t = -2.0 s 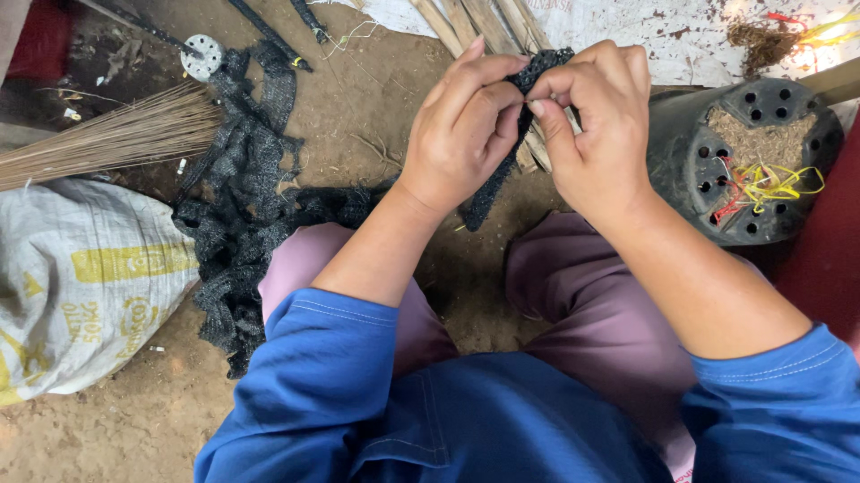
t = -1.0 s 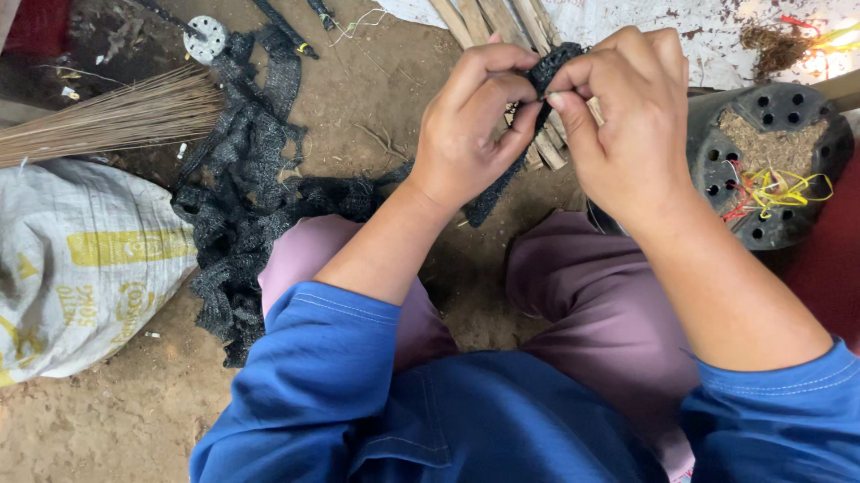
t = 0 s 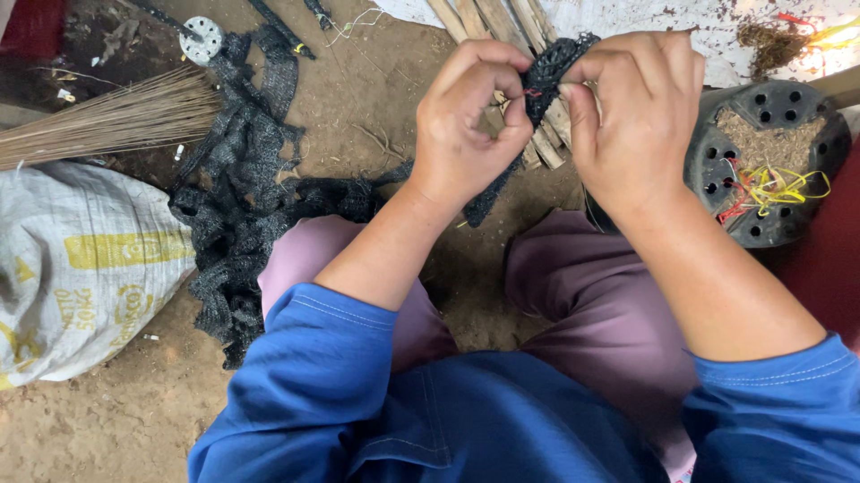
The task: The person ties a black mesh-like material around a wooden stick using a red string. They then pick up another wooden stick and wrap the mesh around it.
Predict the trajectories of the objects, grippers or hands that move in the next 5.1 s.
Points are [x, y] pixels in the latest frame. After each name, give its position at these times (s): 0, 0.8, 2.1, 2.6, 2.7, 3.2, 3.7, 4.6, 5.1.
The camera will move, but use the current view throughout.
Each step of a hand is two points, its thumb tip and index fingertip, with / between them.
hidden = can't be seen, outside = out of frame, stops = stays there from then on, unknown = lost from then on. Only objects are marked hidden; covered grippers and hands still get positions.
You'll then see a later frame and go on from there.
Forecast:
left hand: [516, 98]/[510, 92] [522, 117]/[519, 103] [524, 93]/[516, 89] [514, 84]/[509, 74] [513, 81]/[504, 73] [528, 98]/[520, 85] [530, 94]/[518, 86] [519, 86]/[515, 87] [533, 90]/[528, 82]
right hand: [580, 97]/[581, 88] [554, 107]/[554, 102] [556, 90]/[569, 95] [556, 84]/[568, 89] [554, 84]/[566, 89] [559, 83]/[572, 88] [551, 88]/[562, 94] [551, 74]/[558, 85] [546, 84]/[553, 86]

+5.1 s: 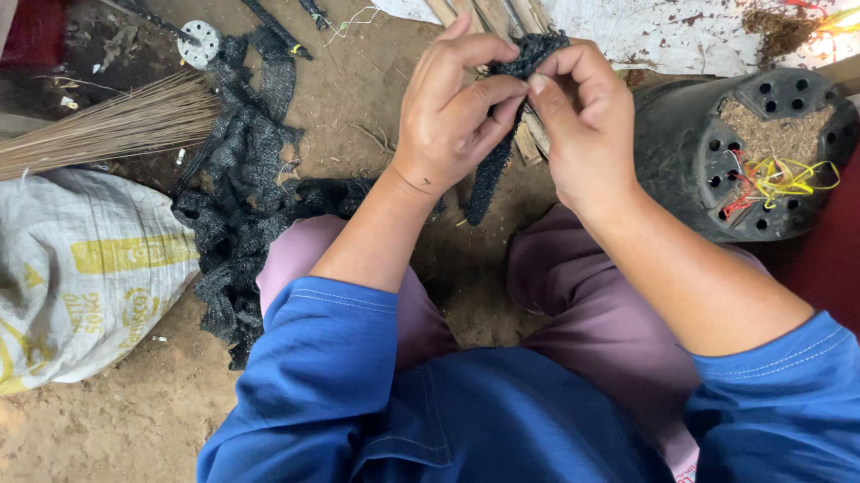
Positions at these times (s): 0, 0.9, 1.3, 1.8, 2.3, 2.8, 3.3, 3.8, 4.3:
right hand: [533, 82]/[541, 84] [545, 93]/[547, 96] [541, 97]/[542, 103] [529, 99]/[540, 88] [527, 86]/[547, 87] [531, 92]/[540, 94] [529, 94]/[543, 105] [527, 101]/[542, 106] [530, 101]/[533, 93]

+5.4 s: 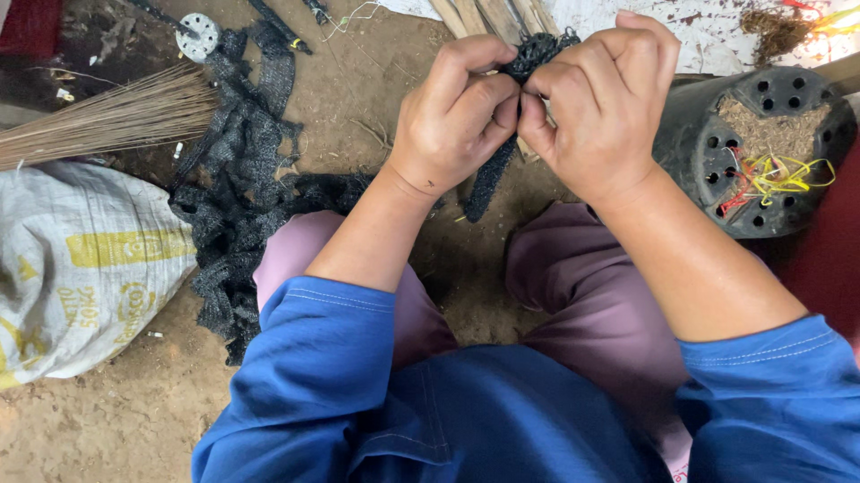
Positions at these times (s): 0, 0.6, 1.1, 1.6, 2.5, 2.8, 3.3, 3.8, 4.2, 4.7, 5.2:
right hand: [534, 99]/[544, 92] [542, 100]/[542, 102] [552, 105]/[544, 96] [547, 94]/[547, 92] [548, 94]/[549, 91] [550, 97]/[549, 94] [545, 101]/[545, 93] [547, 99]/[548, 97] [547, 103]/[556, 108] [553, 98]/[555, 98] [556, 91]/[555, 94]

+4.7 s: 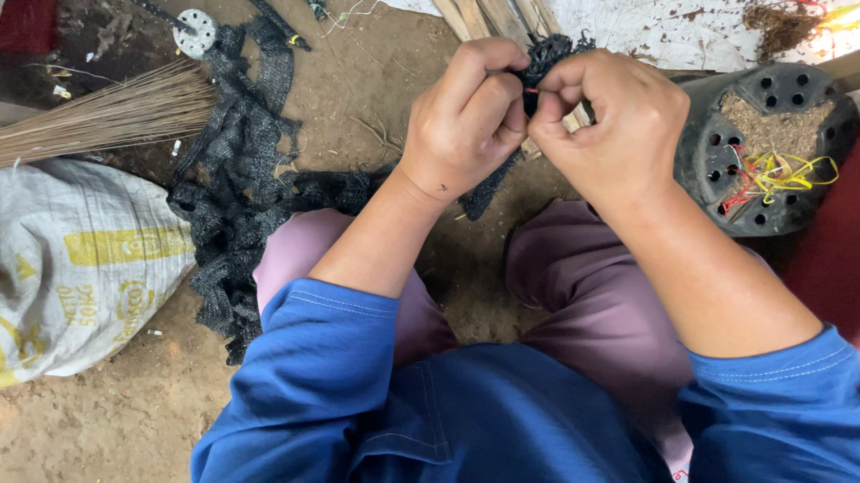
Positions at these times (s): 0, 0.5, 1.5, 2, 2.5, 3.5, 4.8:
left hand: [512, 87]/[507, 93] [518, 90]/[521, 77] [520, 84]/[520, 79] [518, 83]/[517, 82] [531, 96]/[525, 81] [521, 89]/[512, 81] [525, 93]/[518, 87]

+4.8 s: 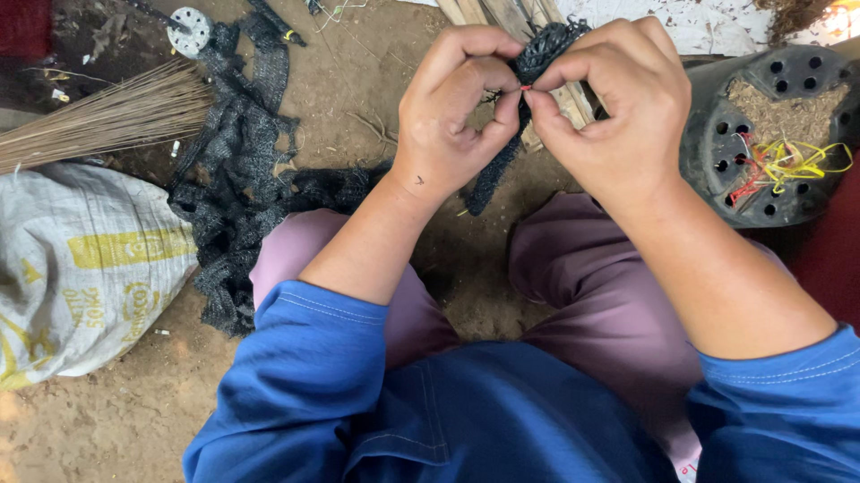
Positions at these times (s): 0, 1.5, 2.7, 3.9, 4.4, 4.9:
right hand: [552, 103]/[558, 93] [540, 95]/[545, 96] [561, 88]/[549, 89] [556, 94]/[549, 94] [551, 99]/[558, 95] [543, 98]/[559, 100]

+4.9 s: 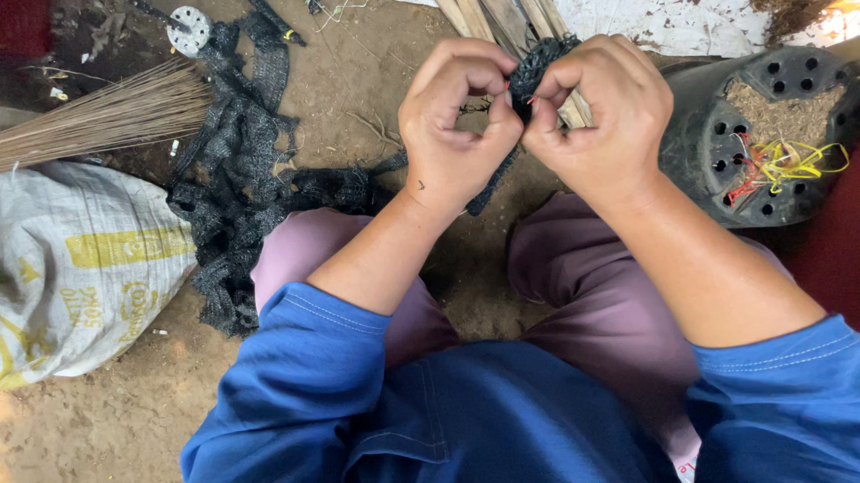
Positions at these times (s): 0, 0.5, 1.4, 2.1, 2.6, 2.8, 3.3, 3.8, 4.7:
red string: [528, 99] [518, 88] [517, 97] [523, 81] [520, 85] [521, 82] [533, 80] [526, 79] [531, 89]
left hand: [504, 93]/[496, 88] [499, 87]/[493, 83] [505, 91]/[491, 86] [522, 89]/[505, 82] [507, 84]/[494, 79] [510, 80]/[495, 78] [521, 81]/[512, 84] [509, 83]/[504, 76] [523, 82]/[519, 72]
right hand: [544, 97]/[560, 99] [542, 93]/[555, 88] [528, 103]/[555, 93] [542, 76]/[559, 80] [547, 77]/[560, 80] [542, 64]/[559, 67] [539, 66]/[552, 73] [537, 95]/[546, 89] [540, 90]/[540, 95]

